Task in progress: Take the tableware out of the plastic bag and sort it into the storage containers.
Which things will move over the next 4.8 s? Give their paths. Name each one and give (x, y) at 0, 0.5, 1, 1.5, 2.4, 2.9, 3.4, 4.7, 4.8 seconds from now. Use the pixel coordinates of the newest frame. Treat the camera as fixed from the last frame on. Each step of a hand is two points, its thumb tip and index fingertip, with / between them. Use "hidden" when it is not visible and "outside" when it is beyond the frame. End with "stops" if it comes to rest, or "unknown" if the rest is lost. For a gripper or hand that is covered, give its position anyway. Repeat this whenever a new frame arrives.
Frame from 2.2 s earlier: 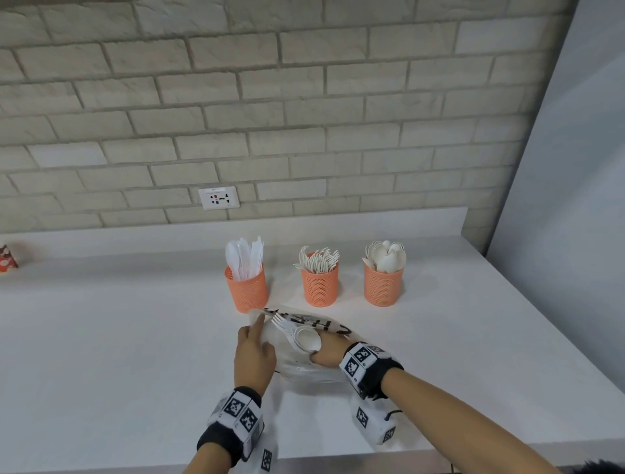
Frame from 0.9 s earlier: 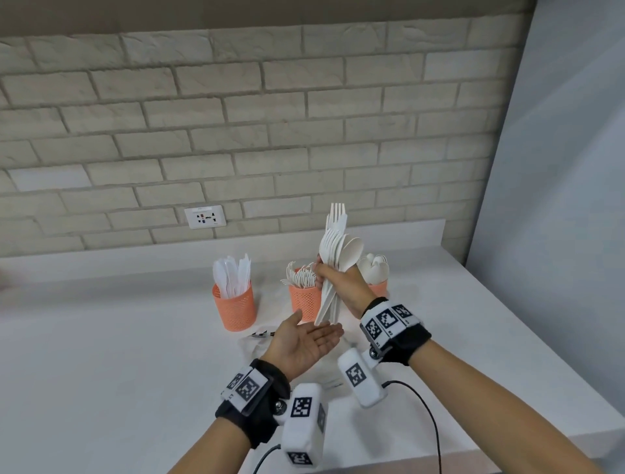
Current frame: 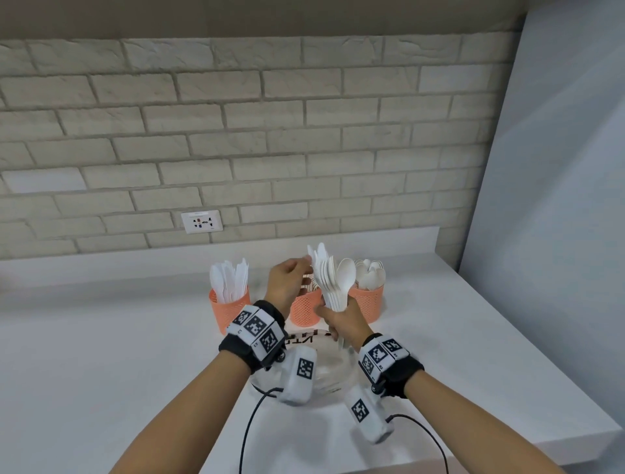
bunch of white plastic cutlery with spoons: (335, 291) (338, 292) (343, 298) (344, 299) (342, 302) (337, 305) (336, 306) (329, 304) (333, 302)
white plastic knives: hidden hidden (288, 261) (302, 268) (273, 264) (298, 259) (285, 255) (287, 250) (278, 252)
left hand: (308, 256)/(316, 266) (310, 256)/(310, 269) (277, 242)/(292, 246) (315, 268)/(313, 282) (264, 246)/(281, 255) (319, 267)/(315, 268) (299, 258)/(301, 262) (300, 253)/(300, 264) (292, 259)/(291, 269)
right hand: (315, 307)/(321, 306) (316, 296)/(319, 308) (322, 302)/(327, 314) (321, 306)/(332, 317) (319, 311)/(329, 319) (316, 317)/(325, 323) (317, 316)/(320, 320) (308, 315)/(316, 326) (310, 307)/(316, 317)

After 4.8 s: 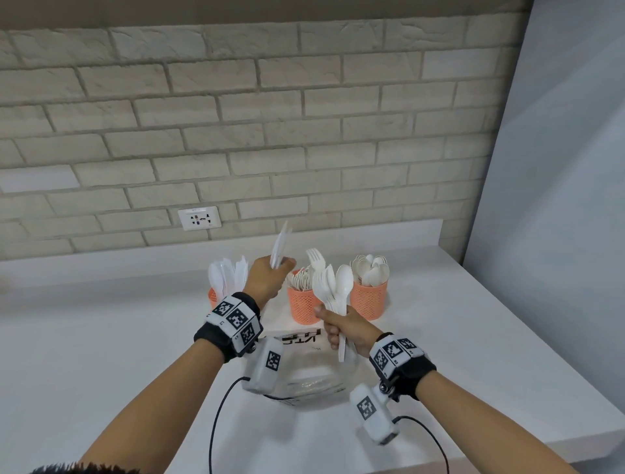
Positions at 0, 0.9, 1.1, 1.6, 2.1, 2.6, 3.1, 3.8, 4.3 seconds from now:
bunch of white plastic cutlery with spoons: (336, 301) (322, 289) (322, 290) (315, 291) (315, 305) (339, 303) (343, 307) (341, 309) (347, 305)
white plastic knives: (278, 250) (212, 256) (216, 270) hidden hidden hidden hidden hidden hidden
white plastic forks: hidden hidden hidden hidden (285, 257) (272, 288) (308, 295) (308, 296) (307, 302)
left hand: (292, 257)/(292, 268) (223, 244)/(228, 261) (224, 260)/(223, 262) (262, 251)/(272, 249) (272, 247)/(278, 247) (281, 249)/(285, 267) (324, 290)/(324, 299) (321, 297)/(323, 306) (303, 289)/(312, 289)
right hand: (313, 307)/(319, 316) (310, 280)/(308, 299) (309, 283)/(308, 299) (299, 285)/(298, 297) (299, 305)/(299, 315) (325, 294)/(318, 309) (329, 294)/(317, 311) (327, 298)/(316, 313) (332, 300)/(323, 312)

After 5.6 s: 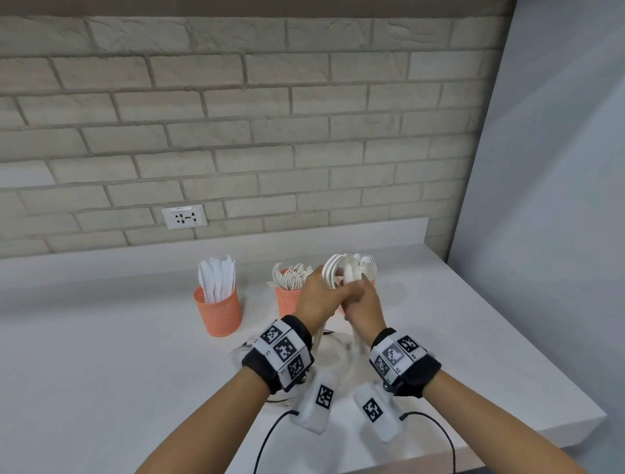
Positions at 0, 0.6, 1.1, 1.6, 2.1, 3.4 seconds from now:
bunch of white plastic cutlery with spoons: (354, 281) (391, 233) (370, 233) (366, 246) (358, 252) hidden
white plastic forks: (330, 281) (262, 239) (267, 224) (279, 234) (278, 239) hidden
left hand: (358, 283)/(346, 277) (271, 216)/(270, 224) (268, 198)/(273, 209) (283, 214)/(288, 223) (284, 220)/(286, 226) (291, 253)/(286, 257)
right hand: (340, 289)/(336, 284) (376, 218)/(383, 225) (357, 216)/(361, 224) (353, 233)/(357, 243) (345, 241)/(350, 253) (342, 260)/(349, 249)

